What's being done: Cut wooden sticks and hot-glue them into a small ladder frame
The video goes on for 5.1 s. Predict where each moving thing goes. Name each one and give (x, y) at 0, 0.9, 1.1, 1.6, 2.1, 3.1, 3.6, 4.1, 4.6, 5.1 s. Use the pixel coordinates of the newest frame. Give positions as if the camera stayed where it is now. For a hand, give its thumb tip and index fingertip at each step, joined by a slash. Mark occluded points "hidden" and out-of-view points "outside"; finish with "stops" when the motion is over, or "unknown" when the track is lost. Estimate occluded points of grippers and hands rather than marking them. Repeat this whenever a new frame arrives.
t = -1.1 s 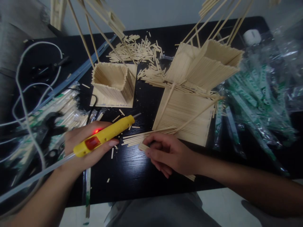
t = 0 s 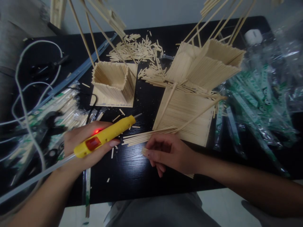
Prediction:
yellow hot glue gun: (105, 136) (82, 120) (71, 114) (52, 109) (60, 112) (40, 111) (49, 109) (47, 108) (43, 108) (46, 109)
narrow wooden stick ladder frame: (148, 153) (118, 164) (116, 155) (117, 137) (120, 138) (116, 140) stops
left hand: (118, 139)/(115, 132) (97, 122)/(99, 121) (81, 114)/(94, 116) (60, 108)/(74, 108) (95, 114)/(88, 113) (82, 112)/(70, 113) (86, 111)/(76, 111) (84, 110)/(72, 110) (83, 110)/(72, 112) (84, 110)/(74, 111)
right hand: (143, 156)/(148, 156) (149, 148)/(154, 147) (150, 150)/(150, 145) (150, 145)/(143, 141) (148, 152)/(145, 146) (143, 162)/(145, 160) (145, 160)/(144, 160) (146, 165)/(144, 157) (144, 165)/(149, 158) (145, 159)/(150, 160)

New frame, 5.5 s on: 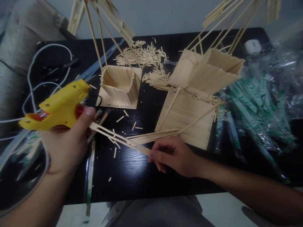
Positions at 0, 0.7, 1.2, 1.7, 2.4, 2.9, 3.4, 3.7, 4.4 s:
yellow hot glue gun: (60, 107) (56, 107) (56, 107) (34, 99) (44, 102) (55, 105) (62, 107) (70, 108) (74, 115)
narrow wooden stick ladder frame: (121, 139) (121, 137) (121, 137) (108, 129) (114, 132) (119, 136) (122, 137) (124, 141) (128, 140)
left hand: (92, 110)/(83, 110) (92, 110)/(82, 112) (91, 110)/(80, 111) (79, 107)/(62, 104) (85, 108)/(66, 103) (90, 109)/(80, 109) (94, 110)/(86, 111) (98, 111)/(90, 111) (102, 118)/(95, 117)
right hand: (146, 159)/(152, 164) (148, 153)/(154, 161) (151, 153)/(155, 161) (151, 153)/(152, 161) (145, 165)/(152, 158) (146, 166)/(153, 149) (147, 159)/(151, 155) (149, 160)/(151, 163) (145, 157)/(149, 159)

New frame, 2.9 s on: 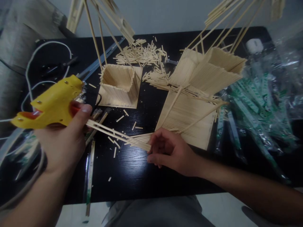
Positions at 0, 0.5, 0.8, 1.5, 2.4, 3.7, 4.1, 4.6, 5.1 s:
yellow hot glue gun: (53, 104) (60, 106) (69, 107) (73, 115) (59, 111) (106, 135) (112, 140) (112, 141) (108, 140)
narrow wooden stick ladder frame: (119, 136) (122, 137) (124, 141) (128, 140) (111, 168) (166, 163) (164, 159) stops
left hand: (89, 108)/(79, 108) (93, 110)/(85, 110) (97, 110)/(90, 111) (102, 117)/(94, 117) (91, 113)/(83, 118) (119, 141)/(116, 141) (125, 146)/(125, 145) (128, 148)/(124, 150) (125, 144)/(120, 147)
right hand: (146, 166)/(153, 149) (147, 159)/(152, 155) (149, 161)/(151, 163) (145, 157)/(149, 158) (146, 167)/(142, 161) (152, 139)/(159, 149) (149, 142)/(161, 150) (149, 146)/(163, 151) (147, 149)/(162, 151)

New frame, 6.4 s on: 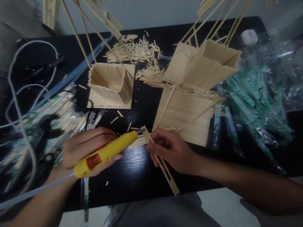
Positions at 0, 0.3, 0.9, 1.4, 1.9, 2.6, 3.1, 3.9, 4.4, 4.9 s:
yellow hot glue gun: (107, 154) (106, 153) (107, 153) (109, 158) (107, 155) (106, 160) (111, 158) (108, 157) (111, 156) (111, 159)
narrow wooden stick ladder frame: (160, 160) (160, 160) (160, 160) (160, 160) (160, 160) (160, 159) (160, 159) (161, 159) (161, 159) (159, 154)
left hand: (124, 153)/(120, 147) (125, 150)/(120, 146) (125, 152)/(121, 147) (126, 157)/(122, 149) (123, 151)/(120, 147) (122, 158)/(118, 153) (128, 160)/(125, 149) (123, 154)/(119, 148) (125, 153)/(121, 148) (126, 155)/(122, 149)
right hand: (143, 150)/(153, 150) (142, 150)/(153, 151) (143, 150)/(154, 151) (143, 150)/(153, 150) (142, 150)/(154, 150) (142, 151)/(157, 150) (143, 149)/(155, 150) (145, 145)/(155, 150) (144, 151)/(155, 150) (146, 144)/(154, 148)

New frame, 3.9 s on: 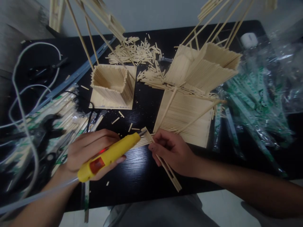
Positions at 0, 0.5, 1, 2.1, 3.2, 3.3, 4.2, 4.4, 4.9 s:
yellow hot glue gun: (109, 157) (112, 156) (113, 159) (111, 160) (90, 133) (88, 130) (91, 137) (86, 139) (76, 134)
narrow wooden stick ladder frame: (161, 160) (162, 160) (160, 155) (162, 153) (159, 168) (151, 169) (145, 147) (146, 146) (144, 143)
right hand: (146, 146)/(156, 151) (146, 152)/(156, 150) (147, 145)/(155, 149) (152, 139)/(155, 145) (145, 159)/(156, 153) (146, 162)/(154, 153) (147, 156)/(160, 147) (147, 154)/(160, 147) (149, 154)/(157, 144)

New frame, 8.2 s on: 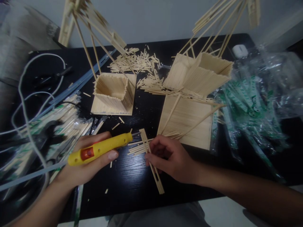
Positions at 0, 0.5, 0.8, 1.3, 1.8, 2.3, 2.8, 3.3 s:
yellow hot glue gun: (102, 149) (101, 147) (101, 146) (107, 144) (109, 148) (112, 152) (108, 148) (109, 154)
right hand: (142, 161)/(150, 156) (142, 161)/(150, 155) (143, 160)/(151, 152) (144, 159)/(150, 153) (145, 157)/(151, 152) (145, 155)/(151, 152) (143, 159)/(150, 154) (144, 160)/(150, 154)

